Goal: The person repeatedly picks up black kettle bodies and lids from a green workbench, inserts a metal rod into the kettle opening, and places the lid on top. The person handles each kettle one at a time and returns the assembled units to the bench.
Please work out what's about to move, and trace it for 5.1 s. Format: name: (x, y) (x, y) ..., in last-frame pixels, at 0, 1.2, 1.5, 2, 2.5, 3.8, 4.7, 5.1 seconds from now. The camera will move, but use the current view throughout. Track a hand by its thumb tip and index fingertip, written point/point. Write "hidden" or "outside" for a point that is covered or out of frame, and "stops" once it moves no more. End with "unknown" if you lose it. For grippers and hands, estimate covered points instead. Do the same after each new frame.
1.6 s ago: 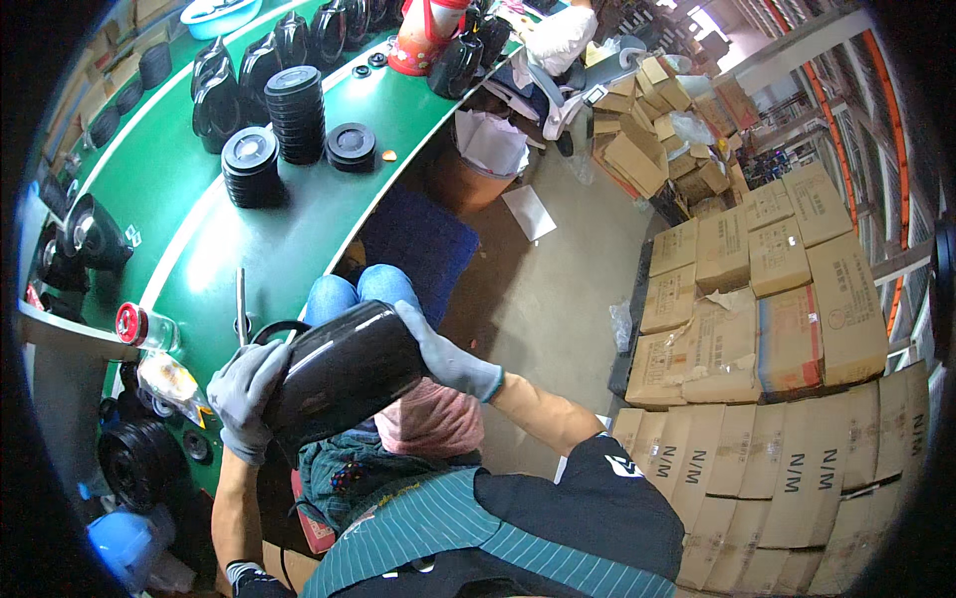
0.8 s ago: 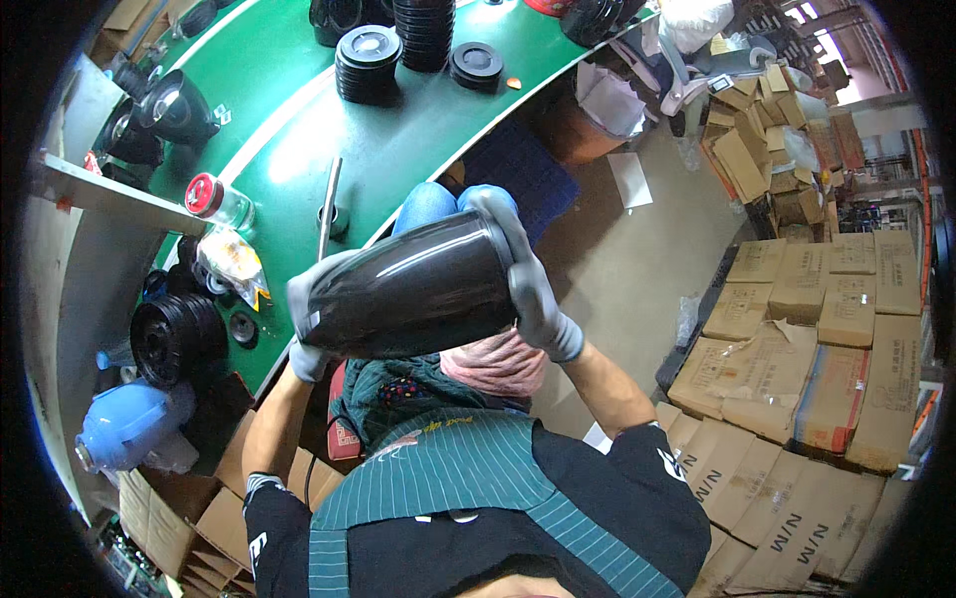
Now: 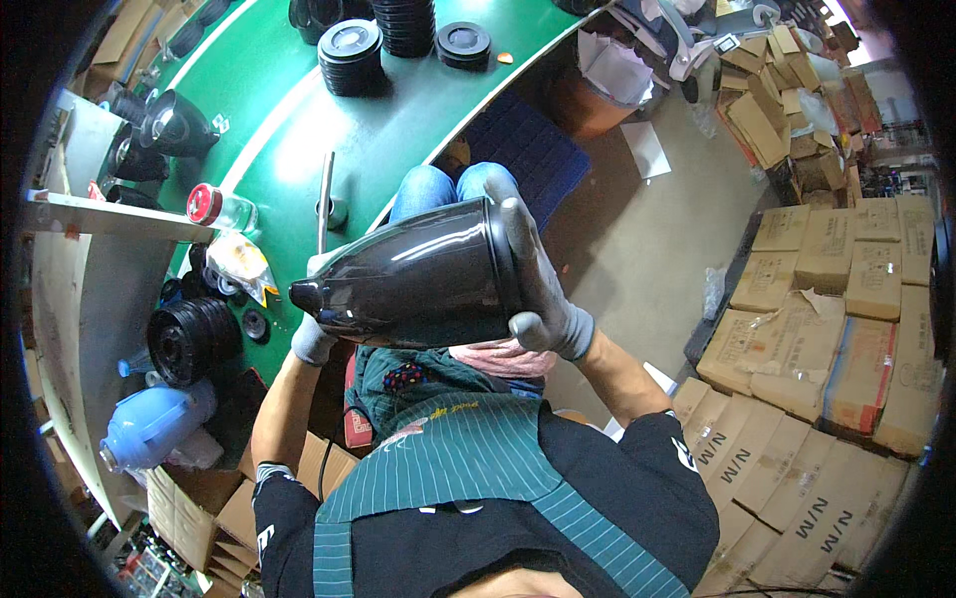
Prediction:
black kettle body: (406, 281) (459, 345) stops
round black lid: (503, 266) (454, 285) (486, 274) (458, 292) (462, 292) hidden hidden hidden
metal T-handle rod tool: (326, 205) (463, 224) (479, 218) (460, 251) (462, 268) hidden hidden (407, 248)
left hand: (351, 271)/(361, 253) (431, 258)/(450, 218) (502, 298)/(476, 203) (422, 253)/(401, 193) (406, 220)/(417, 202) (476, 307)/(430, 295) (457, 262)/(441, 264) (476, 308)/(432, 306)
right hand: (518, 320)/(507, 190) (548, 190)/(494, 192) (465, 190)/(442, 188) (489, 208)/(467, 209) (555, 234)/(512, 273) (504, 161)/(425, 162) (487, 141)/(419, 147) (472, 160)/(402, 170)

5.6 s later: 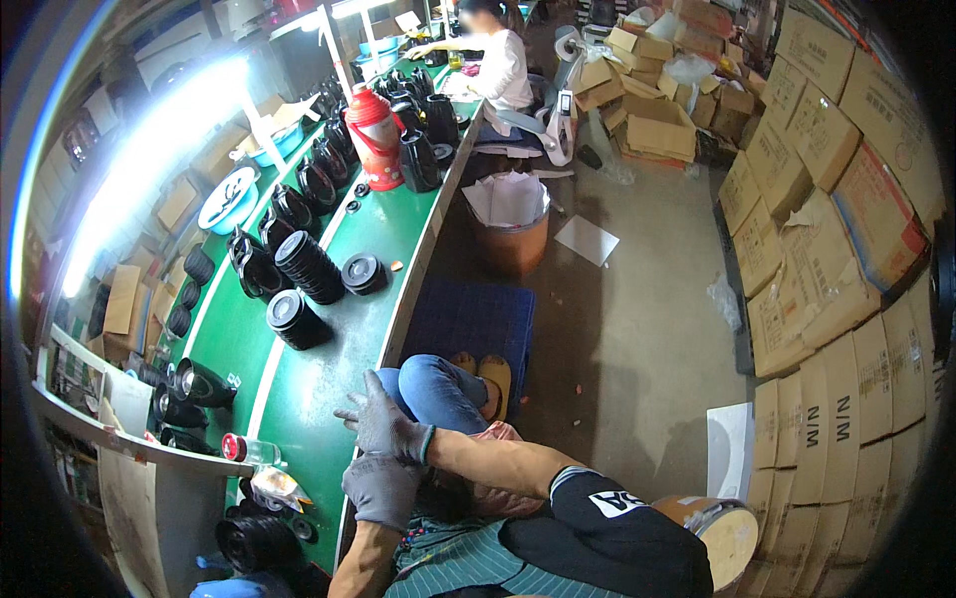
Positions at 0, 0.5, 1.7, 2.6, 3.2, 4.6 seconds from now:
black kettle body: (445, 495) (445, 495) (445, 495) (445, 495) (428, 507) (228, 356)
round black lid: hidden (416, 463) (405, 481) (402, 480) (405, 475) hidden
metal T-handle rod tool: (373, 441) (382, 438) (387, 459) (406, 453) (304, 416) (318, 428)
left hand: (419, 462)/(390, 469) (410, 461)/(376, 478) (398, 488)/(367, 473) (405, 419)/(397, 426) (312, 428)/(303, 430) (242, 380)/(218, 367)
right hand: (366, 371)/(345, 392) (394, 384)/(383, 387) (409, 416)/(397, 425) (431, 488)/(456, 501) (427, 513)/(409, 451) (479, 400)/(496, 361)

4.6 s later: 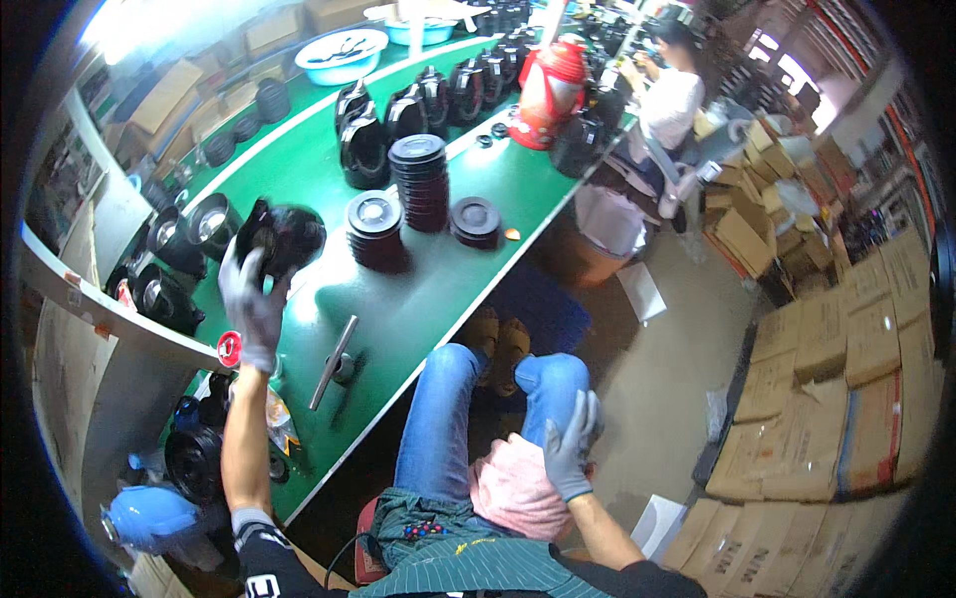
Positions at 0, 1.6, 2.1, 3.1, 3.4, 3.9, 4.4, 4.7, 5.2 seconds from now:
black kettle body: (284, 239) (326, 174) stops
black kettle body: (215, 226) (404, 391) (430, 406) (369, 385) (388, 407) (437, 451) (448, 458) (473, 470) (463, 465)
round black lid: (475, 217) (475, 217) (475, 217) (470, 215) (442, 356) (514, 438) (534, 439) (542, 435) (540, 433)
left hand: (284, 274)/(261, 247) (369, 436)/(393, 403) (384, 412)/(373, 384) (319, 392)/(316, 369) (374, 435)/(371, 409) (401, 460)/(408, 432) (391, 440)/(386, 409) (411, 466)/(422, 436) (407, 455)/(416, 426)
right hand: (549, 422)/(585, 394) (453, 437)/(434, 409) (484, 428)/(494, 381) (458, 234)/(482, 199) (459, 413)/(444, 323) (512, 501)/(506, 410) (530, 467)/(531, 386) (535, 398)/(503, 390) (538, 408)/(505, 395)

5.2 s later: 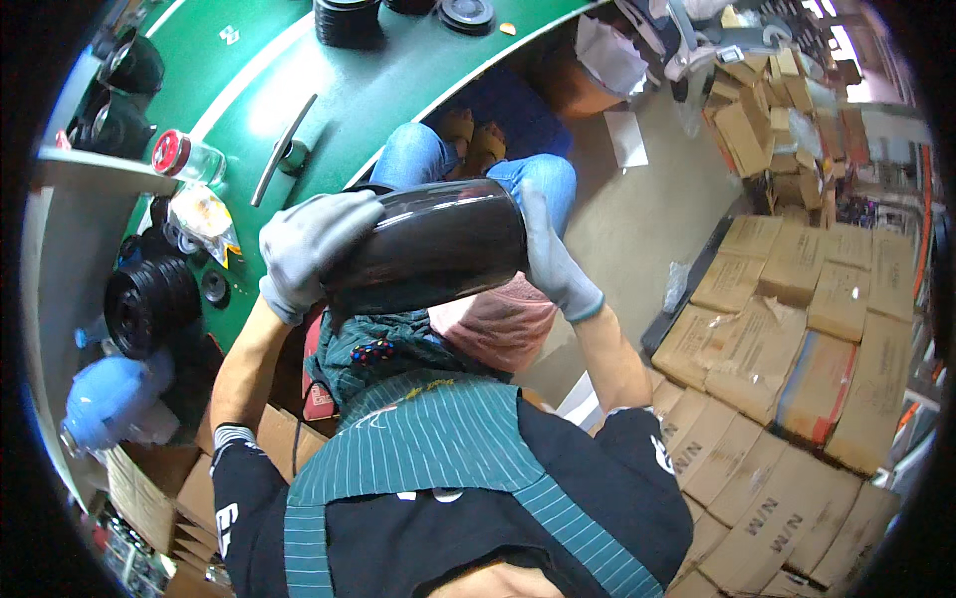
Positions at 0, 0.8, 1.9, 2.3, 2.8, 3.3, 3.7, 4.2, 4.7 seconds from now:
metal T-handle rod tool: (285, 151) (285, 151) (285, 151) (295, 135) (448, 224) (402, 249) (427, 246) (458, 246) (399, 230)
black kettle body: (424, 248) (429, 259) (476, 249) (430, 296) (450, 300) stops
round black lid: (520, 227) (513, 239) (534, 183) (444, 248) (492, 266) (492, 287) (469, 280) (442, 271) (418, 263)
left hand: (356, 240)/(370, 201) (370, 250)/(381, 212) (408, 284)/(415, 239) (297, 158)/(283, 132) (438, 281)/(433, 209) (369, 164)/(402, 167) (499, 162)/(510, 215) (507, 213)/(505, 224) (403, 130)/(426, 178)
right hand: (522, 194)/(481, 180) (520, 194)/(468, 197) (528, 217)/(515, 158) (465, 224)/(457, 172) (475, 173)/(442, 166) (474, 268)/(453, 227) (381, 364)/(404, 338) (411, 358)/(413, 350) (479, 286)/(499, 211)

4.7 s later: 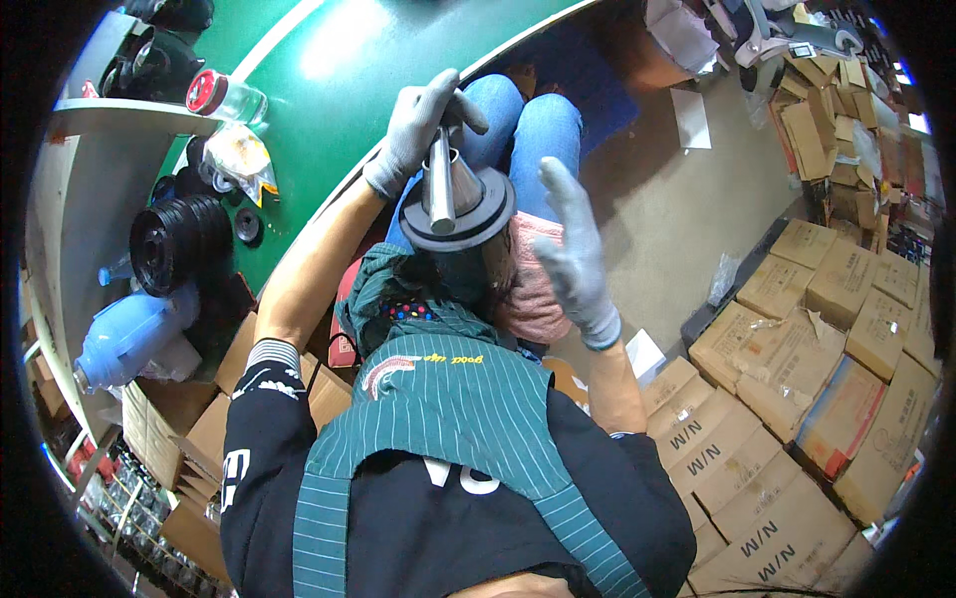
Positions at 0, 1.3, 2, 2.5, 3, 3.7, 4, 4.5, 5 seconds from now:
metal T-handle rod tool: (444, 176) (464, 156) (522, 174) (501, 222) (503, 196) (352, 75) (326, 91) (312, 85) (312, 85)
black kettle body: (463, 262) (463, 262) (463, 262) (463, 262) (463, 262) (464, 282) (500, 233) (408, 87) outside
round black lid: (457, 209) (488, 221) (490, 220) (485, 258) (482, 239) (477, 228) (542, 216) (506, 59) hidden
left hand: (452, 69)/(476, 123) (478, 220)/(429, 152) (480, 155)/(490, 131) (449, 166)/(459, 162) (535, 133)/(544, 150) (357, 102)/(341, 87) (334, 119)/(303, 97) (379, 153)/(340, 117) outside
right hand: (524, 241)/(554, 163) (438, 144)/(412, 128) (575, 174)/(539, 163) (576, 199)/(556, 240) (532, 317)/(536, 305) (472, 297)/(499, 201) (514, 299)/(570, 189) (546, 92)/(480, 95) (426, 167)/(381, 219)

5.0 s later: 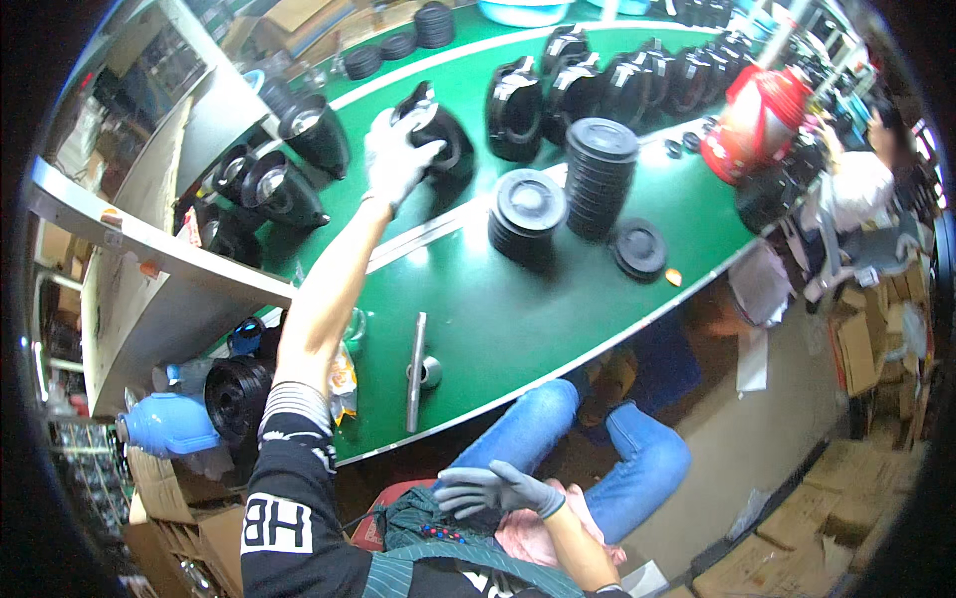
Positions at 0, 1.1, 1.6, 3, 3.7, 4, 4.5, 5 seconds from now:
black kettle body: (438, 142) (458, 147) stops
black kettle body: (314, 135) (368, 251) (501, 475) (471, 391) (465, 508) (486, 518) (503, 532) (501, 538)
round black lid: (638, 250) (638, 250) (638, 250) (627, 278) (534, 564) (552, 584) (585, 541) (580, 541)
left hand: (441, 148)/(429, 114) (335, 276)/(354, 253) (382, 443)/(372, 400) (453, 414)/(457, 384) (458, 485)/(493, 464) (462, 484)/(496, 466) (453, 519)/(475, 500) (449, 518)/(479, 508)
right hand: (490, 462)/(440, 478) (458, 443)/(448, 372) (530, 523)/(557, 506) (607, 286)/(642, 242) (503, 590)/(528, 548) outside/(557, 563) (600, 526)/(565, 496) (602, 509)/(555, 487)

